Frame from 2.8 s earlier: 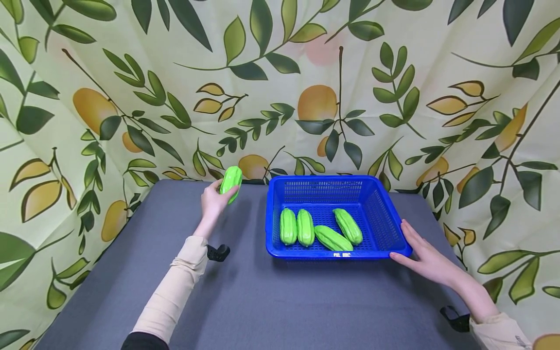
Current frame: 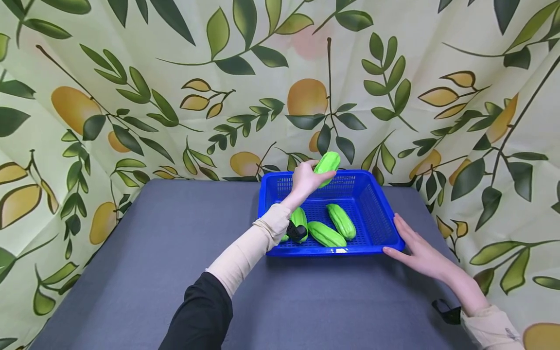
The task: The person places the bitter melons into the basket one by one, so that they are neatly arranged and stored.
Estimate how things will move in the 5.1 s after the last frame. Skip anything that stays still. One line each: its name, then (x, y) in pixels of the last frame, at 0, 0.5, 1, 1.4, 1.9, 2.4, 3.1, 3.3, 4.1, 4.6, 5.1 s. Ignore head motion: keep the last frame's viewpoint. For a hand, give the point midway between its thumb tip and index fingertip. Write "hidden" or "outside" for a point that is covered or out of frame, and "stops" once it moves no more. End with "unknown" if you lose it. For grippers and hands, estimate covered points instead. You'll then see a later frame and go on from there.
green bitter melon: (326, 168) (342, 179) (352, 184) (353, 189) (354, 198) (356, 213) (360, 226) stops
left hand: (333, 167) (348, 179) (358, 186) (360, 195) (359, 202) (360, 207) (344, 185) (322, 177) (276, 180) (252, 182) (231, 186)

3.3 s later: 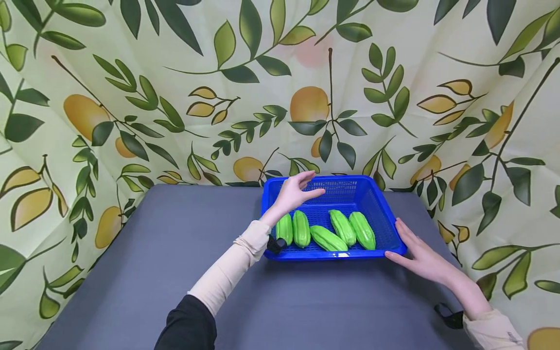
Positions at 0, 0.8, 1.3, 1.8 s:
left hand: (324, 181) (279, 184) (255, 186) (236, 190)

